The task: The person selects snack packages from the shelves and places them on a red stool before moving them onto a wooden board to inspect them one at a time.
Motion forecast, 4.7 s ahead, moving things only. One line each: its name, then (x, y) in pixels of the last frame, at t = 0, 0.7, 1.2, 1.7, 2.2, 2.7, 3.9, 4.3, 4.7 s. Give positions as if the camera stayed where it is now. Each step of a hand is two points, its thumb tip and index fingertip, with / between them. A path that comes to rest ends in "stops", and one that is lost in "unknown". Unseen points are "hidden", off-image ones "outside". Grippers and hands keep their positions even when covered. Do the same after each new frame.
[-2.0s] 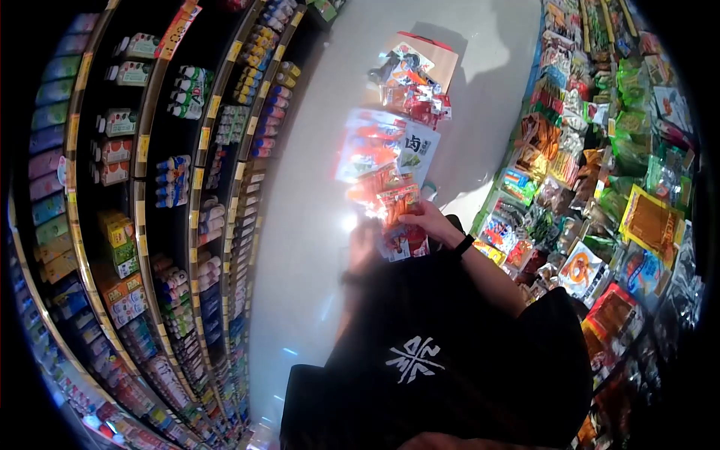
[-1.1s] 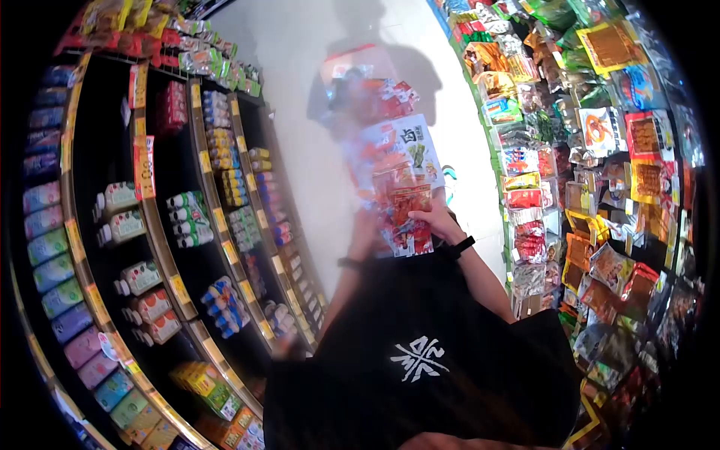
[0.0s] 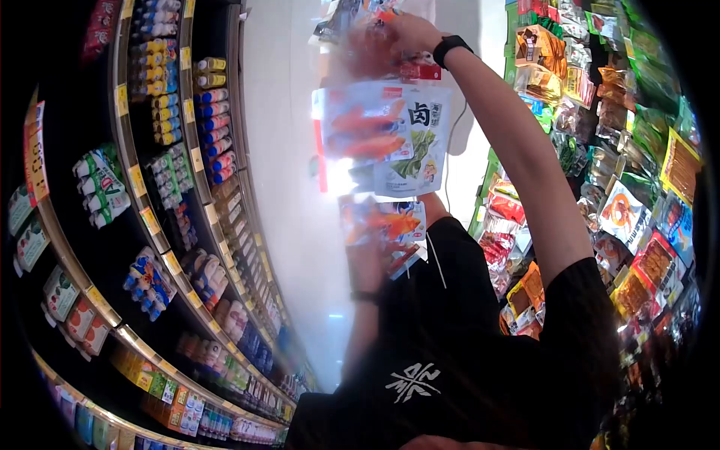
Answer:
white pack with orange crab-stick picture: (384, 223) (370, 205) (371, 180) (373, 174) stops
red and white snack pouch: (391, 259) (377, 237) (365, 232) (361, 235) (367, 218) (371, 133) (362, 131) stops
left hand: (378, 230)/(382, 230) (360, 211)/(365, 209) (359, 222)/(357, 216) (354, 232)/(348, 221) (358, 219)/(351, 204) (337, 160)/(326, 154) (334, 151)/(320, 146) (327, 153)/(314, 148) (330, 152)/(315, 143)
right hand: (398, 49)/(390, 35) (406, 191)/(419, 166) (403, 180)/(405, 169) (410, 176)/(422, 164) (397, 221)/(391, 211) (402, 130)/(411, 109) (405, 50)/(409, 48) (406, 34)/(409, 28) (421, 24)/(420, 23)

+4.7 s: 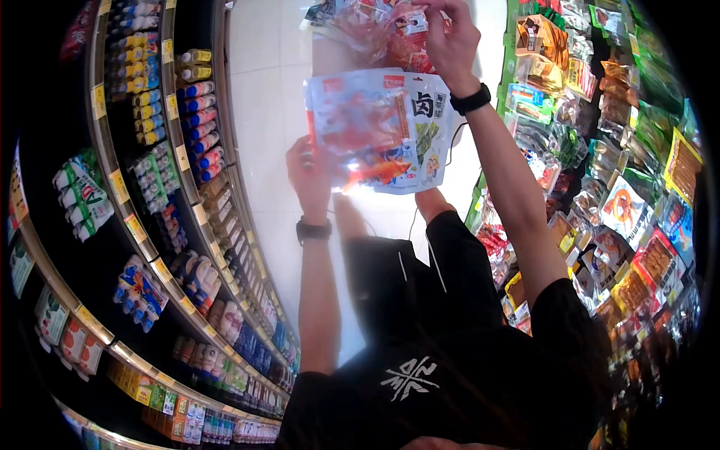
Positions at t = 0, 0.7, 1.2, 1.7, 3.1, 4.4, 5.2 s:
red and white snack pouch: hidden (373, 198) (364, 161) (364, 156) stops
red and white snack pouch: hidden (387, 56) (387, 56) (387, 56) (386, 65) (365, 115) (364, 109)
left hand: (326, 149)/(309, 138) (347, 174)/(355, 158) (346, 176)/(336, 170) (356, 165)/(326, 156) (343, 147)/(315, 129) (329, 127)/(308, 116) (320, 155)/(302, 146)
right hand: (434, 5)/(433, 4) (395, 189)/(400, 184) (412, 150)/(417, 146) (443, 89)/(450, 82) (432, 66)/(419, 52) (396, 115)/(411, 88) (445, 77)/(457, 67)

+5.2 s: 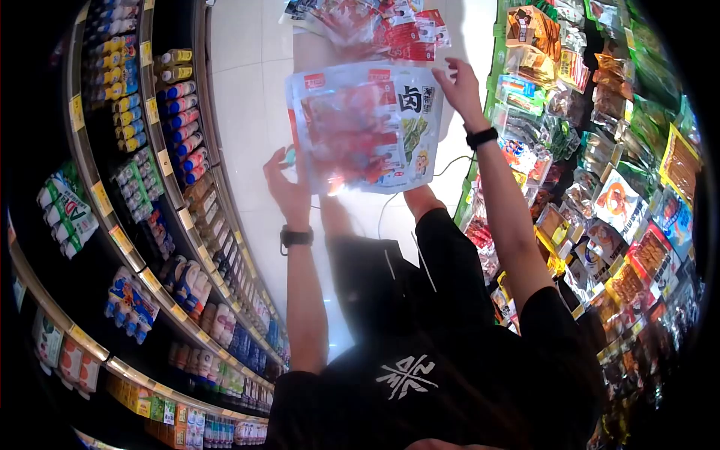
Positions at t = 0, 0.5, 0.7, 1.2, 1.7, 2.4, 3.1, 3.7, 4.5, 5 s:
red and white snack pouch: (394, 36) (387, 39) (381, 26) (381, 85) (380, 171) (357, 160) (346, 155) stops
cream pack of dark dried snacks: hidden hidden hidden hidden hidden hidden hidden hidden outside (337, 183)
left hand: (302, 157)/(283, 149) (330, 150)/(312, 141) (326, 148)/(306, 139) (324, 155)/(306, 146) (342, 177)/(352, 162) (346, 170)/(310, 154) (235, 118)/(224, 113) (288, 14)/(288, 17) unknown
right hand: (434, 70)/(447, 60) (397, 30)/(420, 24) (416, 13)/(420, 18) outside (425, 177)/(425, 170) (400, 168)/(406, 155) (466, 92)/(474, 77) (338, 10)/outside outside (396, 154)/(393, 131)

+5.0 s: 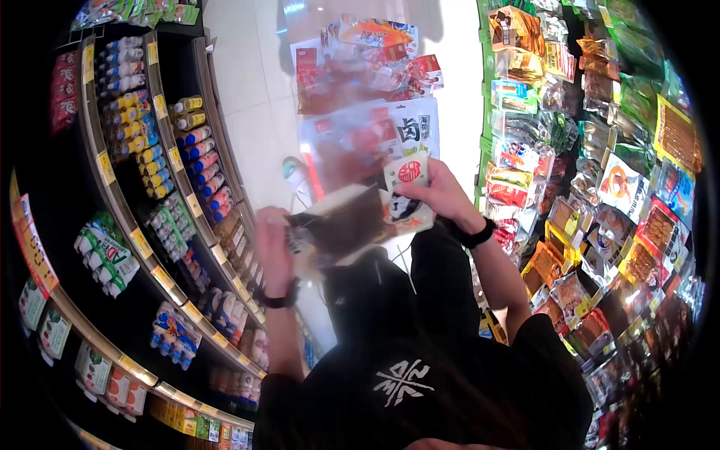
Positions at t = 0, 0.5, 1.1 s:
cream pack of dark dried snacks: (356, 219) (369, 170) (366, 172)
left hand: (276, 217)/(282, 211) (330, 174)/(323, 167) (319, 167)/(307, 158)
right hand: (398, 190)/(394, 171) (408, 147)/(413, 137) (414, 150)/(422, 135)

